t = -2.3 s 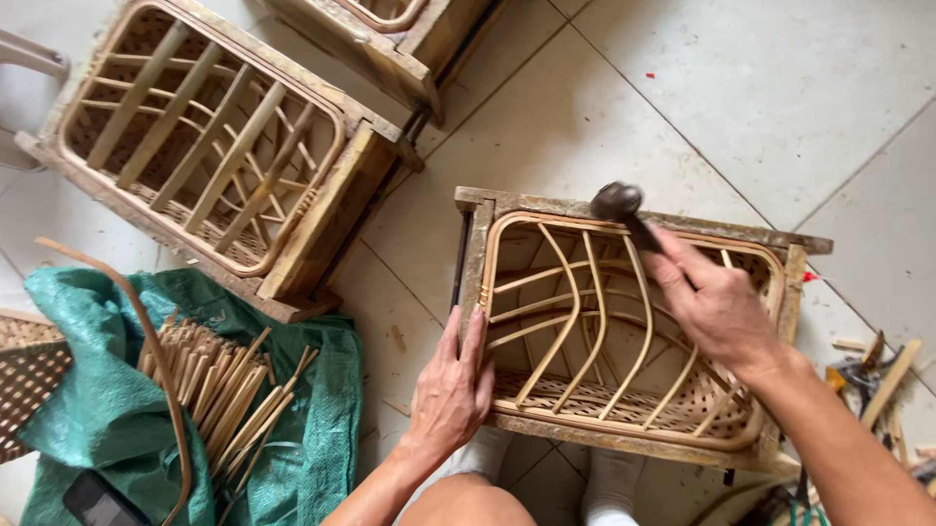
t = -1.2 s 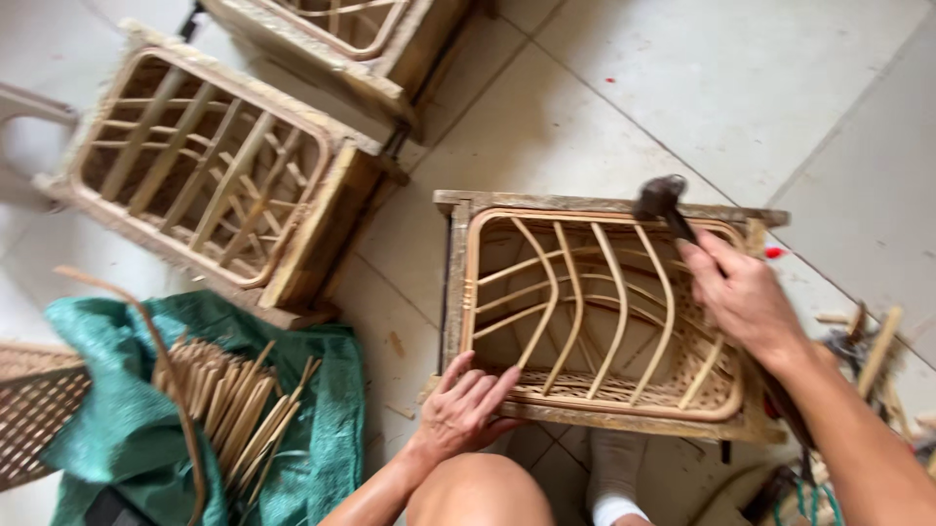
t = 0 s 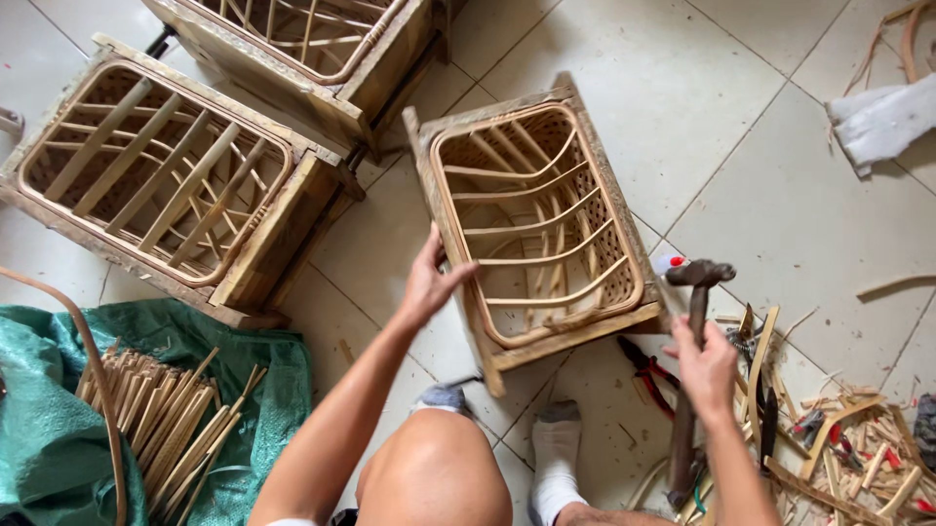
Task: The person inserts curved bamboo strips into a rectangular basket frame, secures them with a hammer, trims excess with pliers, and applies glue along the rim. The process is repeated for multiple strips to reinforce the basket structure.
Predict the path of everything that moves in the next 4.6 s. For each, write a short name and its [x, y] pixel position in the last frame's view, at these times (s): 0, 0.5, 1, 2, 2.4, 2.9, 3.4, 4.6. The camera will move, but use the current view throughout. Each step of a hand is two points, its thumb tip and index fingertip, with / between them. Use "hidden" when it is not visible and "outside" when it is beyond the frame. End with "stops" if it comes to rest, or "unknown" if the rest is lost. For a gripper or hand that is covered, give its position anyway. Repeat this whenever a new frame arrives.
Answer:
dark-handled hammer: [692, 358] [673, 395] [654, 328] [487, 221] [495, 256] [489, 357] [687, 390] [641, 423]
left hand: [476, 264]/[439, 219] [451, 296]/[442, 265] [443, 305]/[432, 279] [423, 294]/[414, 274] [385, 284]/[404, 274] [373, 297]/[398, 282] [469, 345]/[477, 311] [450, 343]/[493, 317]
right hand: [679, 329]/[677, 327] [659, 365]/[653, 359] [644, 284]/[638, 301] [463, 203]/[455, 171] [474, 228]/[462, 198] [464, 362]/[453, 319] [682, 375]/[669, 371] [622, 421]/[630, 392]

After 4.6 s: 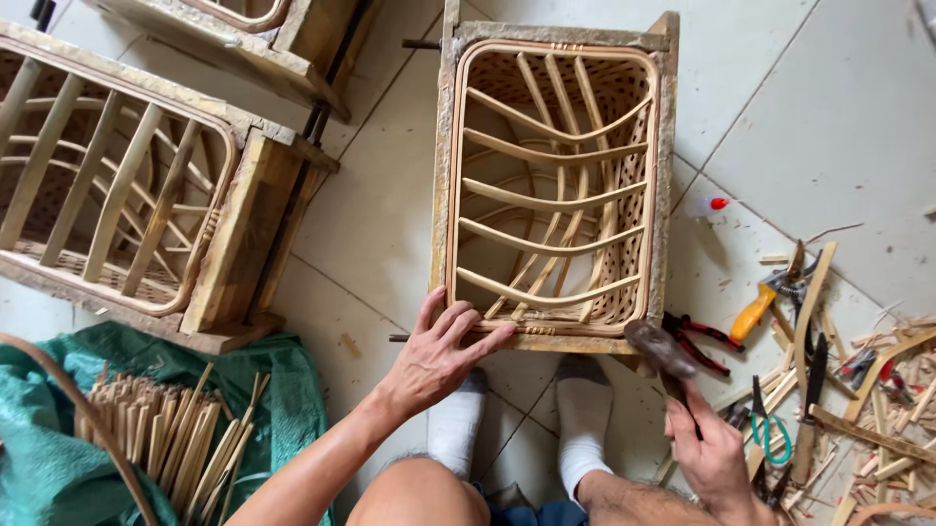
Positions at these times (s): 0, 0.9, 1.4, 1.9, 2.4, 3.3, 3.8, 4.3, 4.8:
rattan basket in a wooden mould: [553, 187] [549, 224] [557, 231] [575, 255] [553, 267] [526, 224] [538, 232] [535, 231] [530, 231]
dark-handled hammer: [699, 424] [471, 173] [508, 124] [750, 516] [700, 507] [643, 430] stops
red and black pliers: [698, 342] [698, 342] [698, 342] [698, 342] [698, 342] [743, 308] [508, 133] [499, 123] [514, 131]
left hand: [467, 349]/[514, 321] [505, 386]/[497, 352] [515, 387]/[506, 345] [529, 404]/[524, 355] [501, 409]/[498, 365] [424, 103]/[381, 79] [455, 112]/[419, 71] stops
right hand: [675, 414]/[683, 379] [639, 144]/[625, 135] [521, 103]/[516, 112] [716, 454]/[721, 444] [657, 468]/[669, 454] [720, 316]/[721, 318] [535, 155]/[525, 157] [521, 134]/[526, 150] [534, 138]/[536, 158]

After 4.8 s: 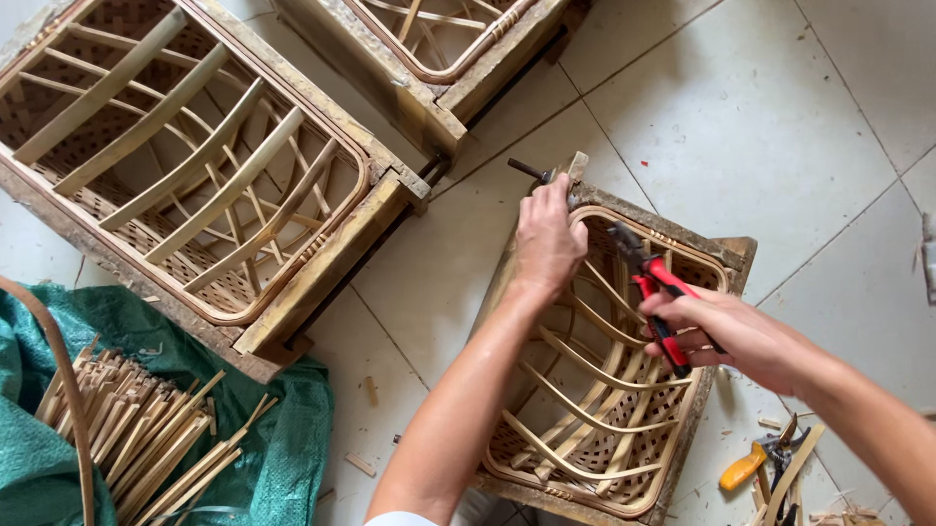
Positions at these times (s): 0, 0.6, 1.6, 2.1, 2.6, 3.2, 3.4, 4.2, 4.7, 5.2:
rattan basket in a wooden mould: [607, 362] [605, 356] [574, 366] [582, 376] stops
red and black pliers: [657, 295] [677, 261] [774, 329] [765, 395] [763, 383] [763, 375] [768, 387] [670, 469] [674, 477] [674, 477]
small glue bottle with red nozzle: [734, 374] [734, 374] [734, 374] [734, 374] [734, 374] [734, 374] [734, 374] [734, 374] [754, 373] [681, 283]
left hand: [576, 224]/[557, 176] [550, 260]/[531, 227] [481, 400]/[469, 356] [669, 263]/[717, 242] [694, 271]/[698, 264] [693, 268]/[701, 262] [688, 270]/[699, 264] [477, 520]/[498, 469] [470, 513]/[496, 471] [481, 525]/[497, 480]
right hand: [662, 300]/[646, 309] [660, 266]/[645, 288] [734, 342]/[770, 313] [729, 392]/[694, 386] [737, 374]/[700, 371] [736, 371]/[712, 375] [741, 372]/[713, 385] [661, 441]/[682, 439] [732, 365]/[753, 367] [676, 304]/[695, 269]

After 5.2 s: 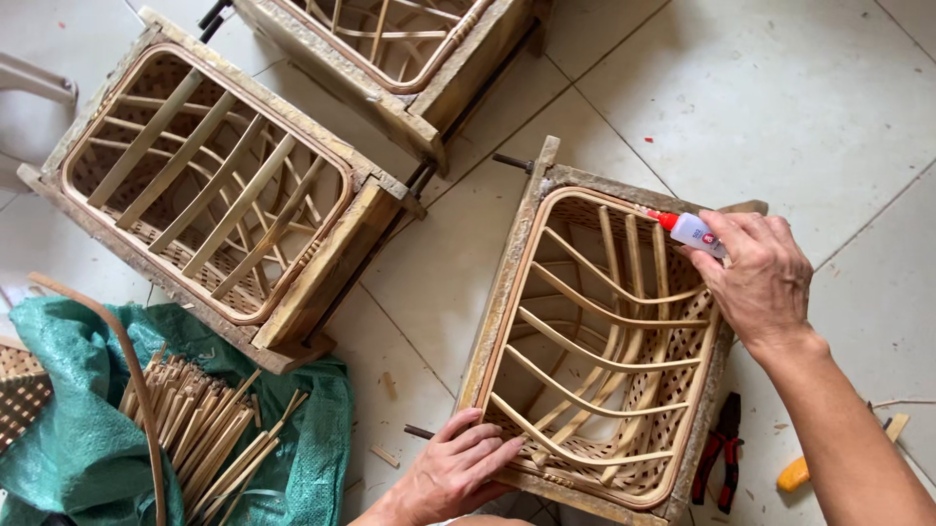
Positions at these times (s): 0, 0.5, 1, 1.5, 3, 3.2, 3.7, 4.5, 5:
small glue bottle with red nozzle: [693, 232] [657, 214] [651, 211] [683, 211] [787, 237] [799, 240] [772, 341] [760, 370] [739, 392]
left hand: [511, 486]/[519, 439] [499, 473]/[522, 438] [498, 467]/[522, 435] [514, 483]/[525, 434] stops
right hand: [692, 256]/[705, 215] [677, 239]/[685, 202] [670, 231]/[679, 201] [695, 238]/[707, 205] [780, 258]/[790, 232] [790, 261]/[803, 236] [758, 342]/[738, 336] [742, 366]/[724, 368] [723, 383]/[710, 397]

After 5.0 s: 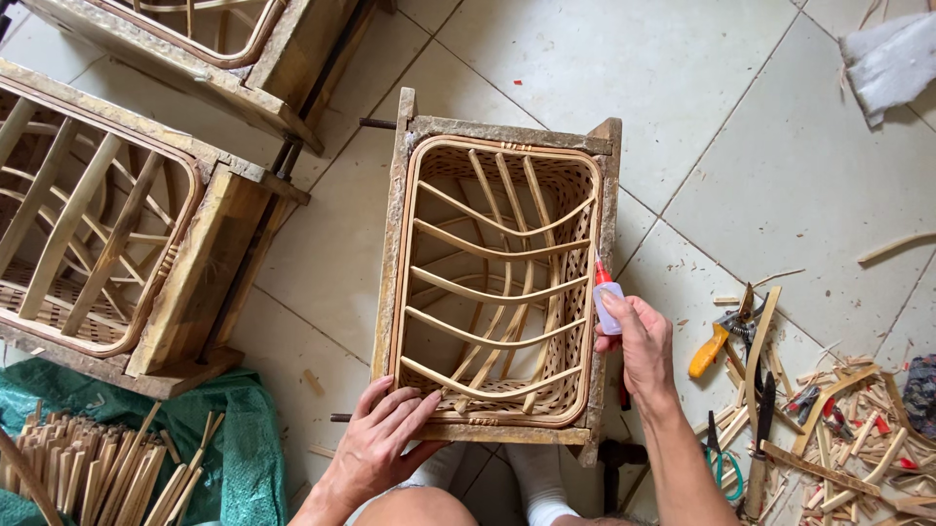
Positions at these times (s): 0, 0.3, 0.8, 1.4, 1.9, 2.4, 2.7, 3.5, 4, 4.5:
small glue bottle with red nozzle: [608, 302] [608, 350] [609, 375] [605, 429] [636, 463] [621, 427] [622, 430] [581, 435] [563, 433] [530, 431]
left hand: [439, 442]/[436, 392] [439, 441]/[437, 393] [442, 441]/[437, 393] [443, 443]/[437, 397] [422, 416]/[366, 360] [418, 411]/[376, 360] [419, 411]/[377, 360] [417, 419]/[374, 360] [423, 424]/[374, 361] [427, 430]/[374, 361]
right hand: [610, 299]/[605, 315] [609, 347]/[602, 358] [610, 373]/[602, 380] [608, 427]/[601, 438] [621, 485]/[649, 439] [631, 448]/[630, 407] [633, 451]/[633, 413] [592, 455]/[588, 413] [564, 454]/[563, 412] [540, 450]/[535, 415]

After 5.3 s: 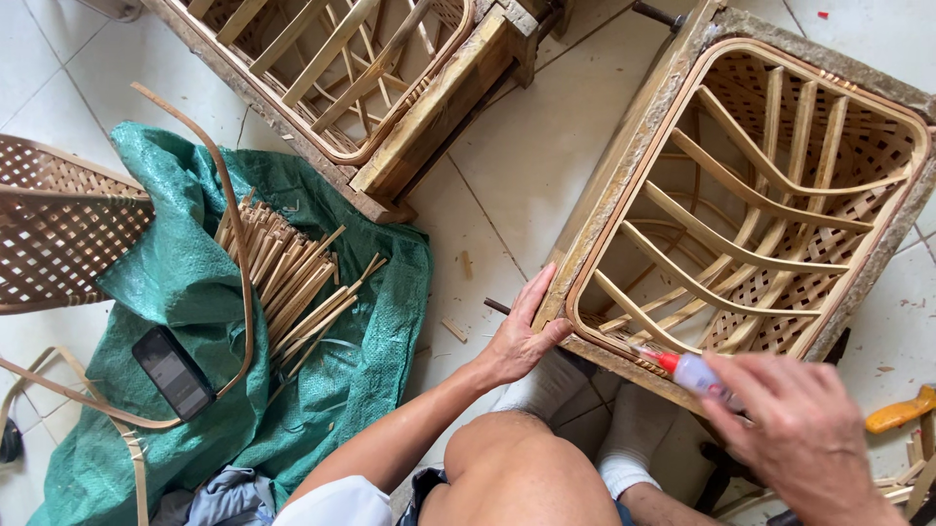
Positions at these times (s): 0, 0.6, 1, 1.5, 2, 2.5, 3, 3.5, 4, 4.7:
small glue bottle with red nozzle: [699, 376] [635, 246] [630, 232] [664, 183] [707, 111] [714, 75] [762, 12] outside [828, 67] [847, 81]
right hand: [699, 397]/[711, 347] [661, 243]/[629, 212] [661, 229]/[624, 196] [694, 174]/[661, 154] [740, 94]/[707, 84] [742, 65]/[721, 50] outside outside [824, 94]/[856, 50] [845, 106]/[873, 68]

